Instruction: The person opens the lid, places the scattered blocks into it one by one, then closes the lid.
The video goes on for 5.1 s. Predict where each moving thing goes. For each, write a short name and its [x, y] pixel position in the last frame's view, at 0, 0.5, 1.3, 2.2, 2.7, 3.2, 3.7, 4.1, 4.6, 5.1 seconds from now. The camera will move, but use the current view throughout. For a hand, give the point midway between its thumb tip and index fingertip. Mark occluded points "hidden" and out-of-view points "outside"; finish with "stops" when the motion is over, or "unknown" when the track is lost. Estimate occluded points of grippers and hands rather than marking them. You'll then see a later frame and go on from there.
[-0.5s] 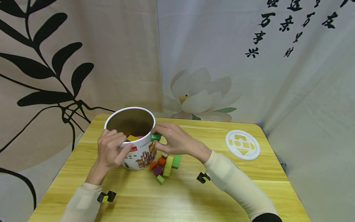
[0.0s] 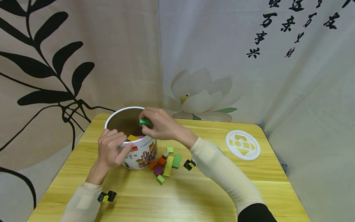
small dark green block: [144, 122] [134, 116] hidden hidden hidden hidden hidden hidden hidden hidden
right hand: [140, 124] [130, 118] [121, 119] [127, 122] [145, 127] [163, 144] [169, 160] [171, 164] [175, 167] [177, 169]

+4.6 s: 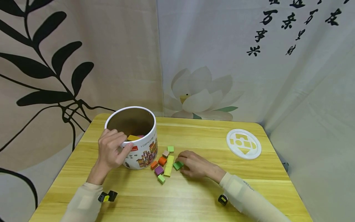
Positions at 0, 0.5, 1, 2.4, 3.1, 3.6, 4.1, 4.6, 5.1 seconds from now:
green rectangular block: [179, 165] [180, 167] [181, 161] [167, 132] [147, 121] [133, 116] [128, 127] hidden hidden
right hand: [176, 167] [177, 168] [177, 163] [163, 133] [143, 122] [130, 117] [123, 117] [122, 120] [128, 124]

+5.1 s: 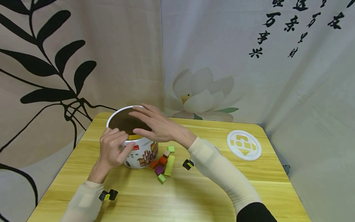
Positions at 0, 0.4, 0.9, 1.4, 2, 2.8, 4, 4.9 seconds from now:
light green cube: [171, 149] [171, 149] [171, 149] [171, 149] [171, 149] [179, 145] [146, 115] hidden
right hand: [130, 123] [144, 131] [160, 145] [168, 148] [166, 149] [175, 146] [141, 117] [128, 118]

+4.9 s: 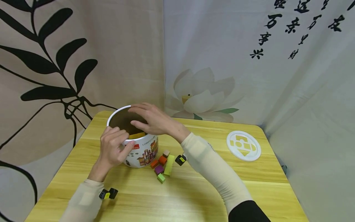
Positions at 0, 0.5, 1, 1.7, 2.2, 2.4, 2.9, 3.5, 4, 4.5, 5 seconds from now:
natural wood cube: [166, 154] [166, 154] [166, 154] [166, 154] [166, 153] [165, 152] [166, 152] [173, 144] [174, 133] [167, 122] [148, 113]
right hand: [128, 117] [141, 118] [163, 129] [163, 147] [161, 152] [161, 153] [163, 154] [169, 145] [170, 134] [163, 122] [145, 114]

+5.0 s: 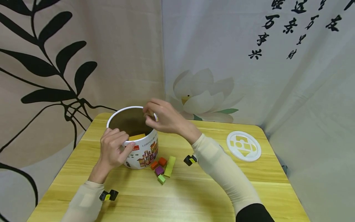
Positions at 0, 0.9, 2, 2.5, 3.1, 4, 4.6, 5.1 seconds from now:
natural wood cube: [148, 114] [134, 136] hidden hidden hidden hidden hidden hidden
long yellow block: [170, 166] [170, 166] [170, 166] [170, 166] [170, 166] [172, 171] [175, 173] [179, 161]
right hand: [144, 115] [127, 113] [148, 125] [165, 143] [166, 161] [171, 172] [174, 173] [178, 163]

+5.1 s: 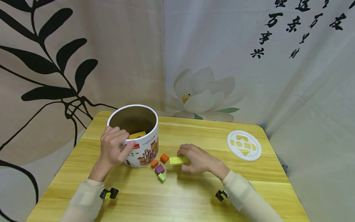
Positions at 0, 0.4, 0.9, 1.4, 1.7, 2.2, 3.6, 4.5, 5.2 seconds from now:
long yellow block: [179, 160] [178, 144] [168, 126] [149, 118] [138, 116] [128, 119] hidden hidden hidden
right hand: [178, 162] [177, 146] [167, 128] [149, 120] [137, 117] [127, 117] [147, 124] [169, 148] [161, 161]

